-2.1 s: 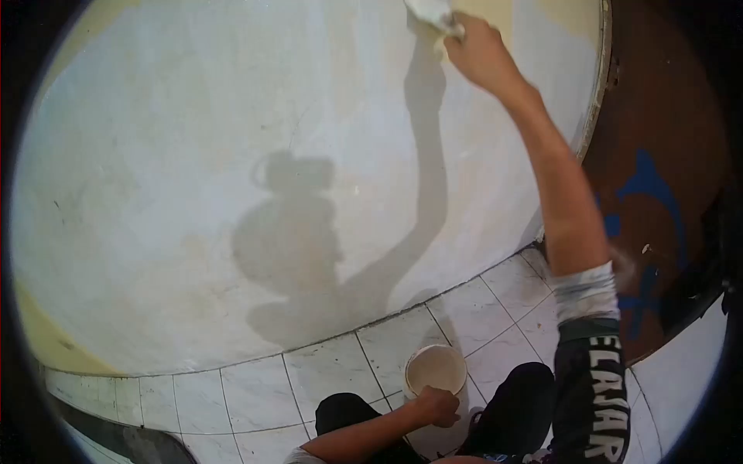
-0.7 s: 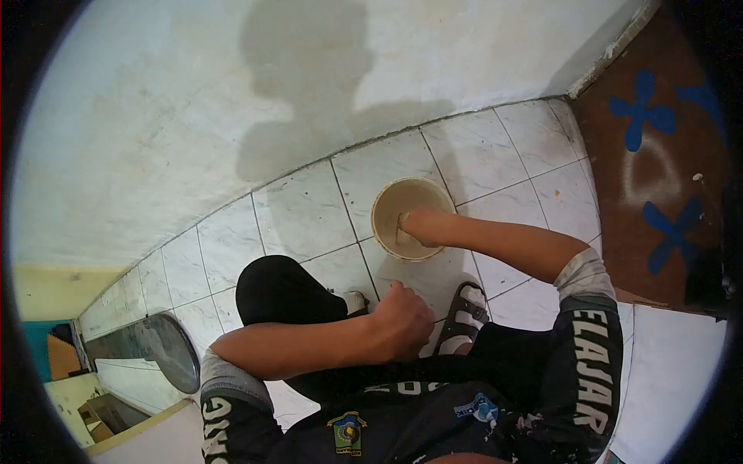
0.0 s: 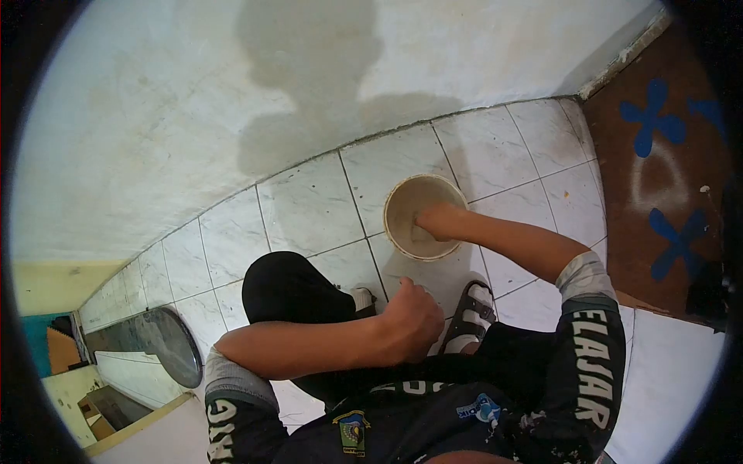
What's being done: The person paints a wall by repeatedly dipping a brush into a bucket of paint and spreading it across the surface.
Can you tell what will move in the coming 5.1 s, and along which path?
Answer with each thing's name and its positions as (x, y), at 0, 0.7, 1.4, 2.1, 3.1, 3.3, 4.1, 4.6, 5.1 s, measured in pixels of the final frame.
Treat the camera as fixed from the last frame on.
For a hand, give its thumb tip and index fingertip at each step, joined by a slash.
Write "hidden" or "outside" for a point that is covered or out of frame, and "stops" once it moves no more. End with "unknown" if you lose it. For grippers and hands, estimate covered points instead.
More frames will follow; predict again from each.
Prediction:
paintbrush coated in white paint: (419, 230) (421, 232) (424, 214) (465, 203) hidden hidden hidden hidden hidden
left hand: (429, 339)/(417, 320) (428, 338)/(418, 317) (430, 337)/(417, 315) (430, 333)/(419, 317) (437, 302)/(424, 279) (432, 302)/(421, 281) (431, 295)/(418, 277) (435, 289)/(421, 273) (437, 290)/(424, 274)
right hand: (434, 229)/(426, 226) (436, 233)/(431, 229) (451, 214)/(455, 215) (497, 196)/(497, 206) unknown

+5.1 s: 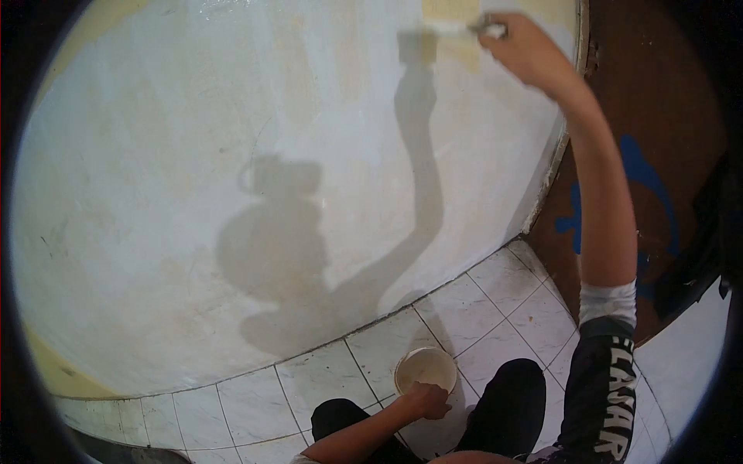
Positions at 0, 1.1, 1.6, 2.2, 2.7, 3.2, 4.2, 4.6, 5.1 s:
paintbrush coated in white paint: (456, 28) (445, 21) (443, 21) (459, 92) (466, 142) (474, 236) (470, 290) (472, 321) (462, 349)
small white paint bucket: (425, 374) (425, 374) (425, 374) (425, 374) (425, 374) (425, 374) (461, 346) (482, 337) (460, 346)
left hand: (448, 409)/(436, 404) (447, 406)/(433, 401) (448, 405)/(434, 400) (447, 406)/(434, 401) (457, 413)/(442, 406) (462, 377)/(447, 379) (418, 354)/(418, 364) (420, 344)/(406, 357) (437, 361)/(427, 366)
right hand: (480, 40)/(480, 29) (472, 18)/(472, 21) (460, 37)/(461, 28) (486, 4)/outside (484, 162)/(482, 149) (496, 238)/(484, 231) (484, 280)/(471, 279) (480, 308)/(473, 309) (477, 342)/(469, 344)

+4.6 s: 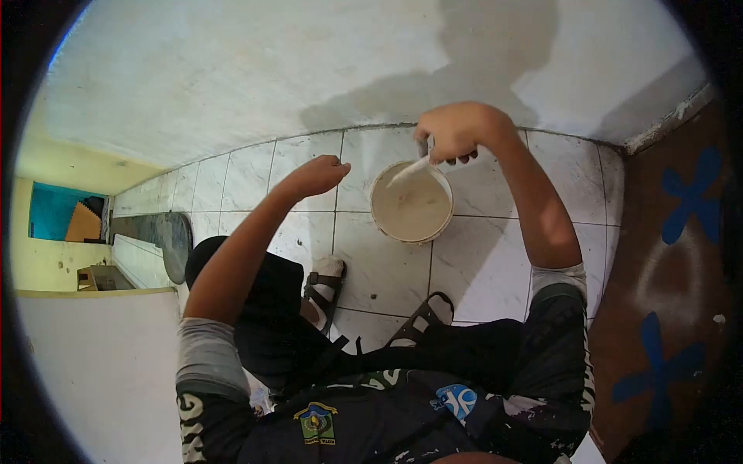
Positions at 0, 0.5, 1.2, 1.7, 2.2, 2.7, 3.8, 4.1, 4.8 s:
paintbrush coated in white paint: (412, 169) (406, 204) hidden hidden (397, 198) (404, 191) (403, 188) (427, 191) (431, 187)
left hand: (351, 162)/(340, 172) (375, 199)/(371, 199) (371, 190)/(368, 195) (370, 189)/(369, 192) (371, 189)/(369, 192) (374, 188)/(369, 192) (375, 187)/(368, 190) (376, 187)/(369, 190) (331, 339)/(334, 334)
right hand: (434, 157)/(430, 154) (430, 210)/(422, 206) (414, 206)/(414, 203) (407, 204)/(408, 201) (407, 218)/(403, 213) (418, 205)/(412, 199) (423, 193)/(431, 201) (453, 192)/(456, 205) (463, 186)/(468, 196)

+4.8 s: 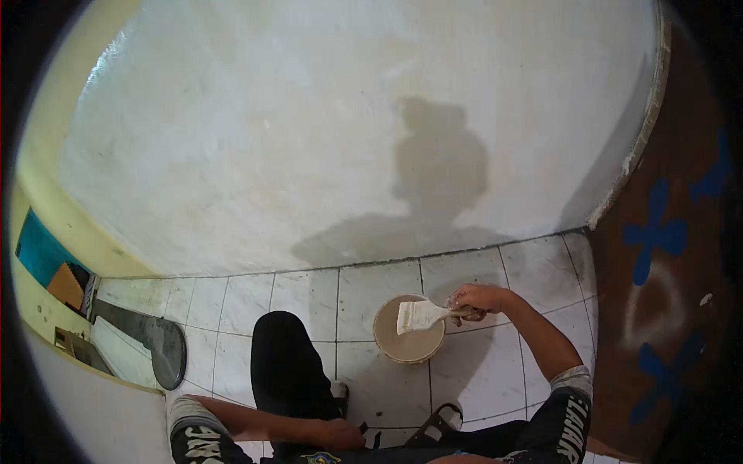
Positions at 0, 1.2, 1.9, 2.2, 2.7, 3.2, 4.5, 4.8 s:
paintbrush coated in white paint: (426, 314) (426, 306) (428, 87) outside outside hidden (411, 52) outside
left hand: (348, 448)/(350, 444) (343, 459)/(343, 453) (371, 413)/(379, 399) (367, 400)/(370, 385) (375, 385)/(369, 377) (380, 381)/(380, 369) (373, 382)/(377, 367) (368, 380)/(367, 367)
right hand: (452, 309)/(457, 317) (457, 301)/(459, 307) (478, 128)/(463, 123) outside outside unknown

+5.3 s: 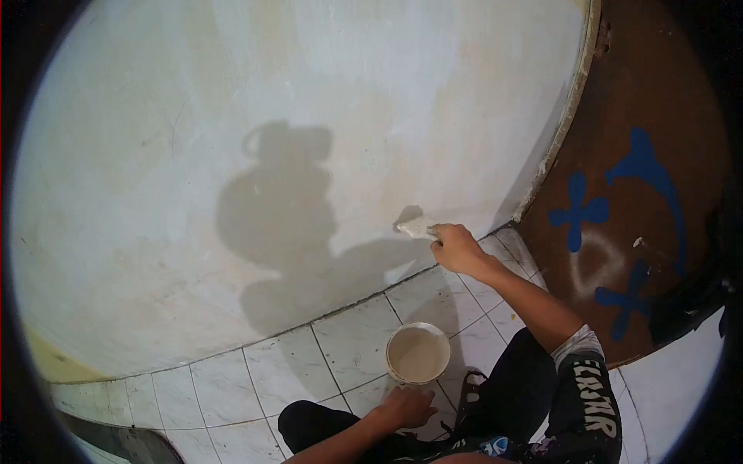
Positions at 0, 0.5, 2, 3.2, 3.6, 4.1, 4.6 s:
paintbrush coated in white paint: (419, 229) (408, 38) (383, 259) (468, 39) (458, 15) outside (420, 118)
left hand: (436, 410)/(425, 400) (433, 408)/(422, 398) (427, 408)/(418, 395) (428, 403)/(417, 392) (424, 397)/(413, 386) stops
right hand: (434, 245)/(432, 235) (444, 57)/(449, 42) (388, 283)/(391, 263) (495, 70)/(493, 51) (469, 50)/(471, 32) outside (437, 161)/(435, 132)

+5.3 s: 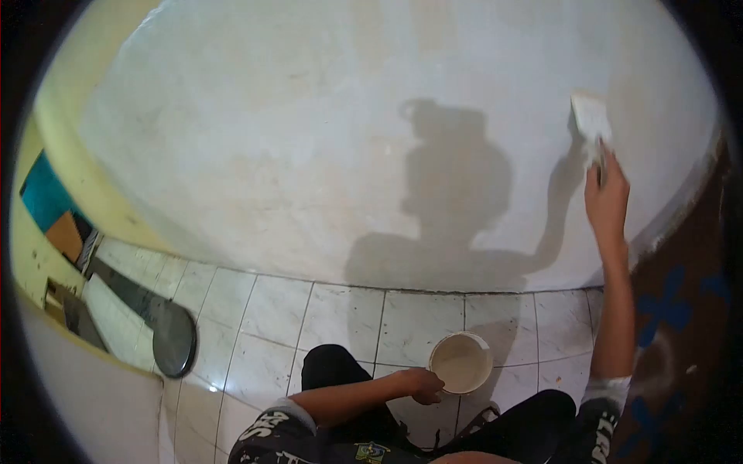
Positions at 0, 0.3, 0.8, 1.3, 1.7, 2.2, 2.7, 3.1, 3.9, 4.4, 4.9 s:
paintbrush coated in white paint: (593, 125) (574, 190) (550, 233) (491, 245) (528, 273) (529, 288) (518, 287) stops
left hand: (436, 399)/(431, 388) (444, 402)/(443, 399) (492, 381)/(501, 379) (508, 415)/(520, 400) (500, 416)/(515, 399) (503, 403)/(515, 386) (497, 397)/(510, 385) (498, 402)/(509, 392) stops
right hand: (595, 164)/(602, 137) (576, 228)/(579, 204) (560, 272)/(561, 253) (511, 280)/(509, 263) (544, 306)/(541, 290) (540, 323)/(536, 306) (529, 320)/(526, 303) stops

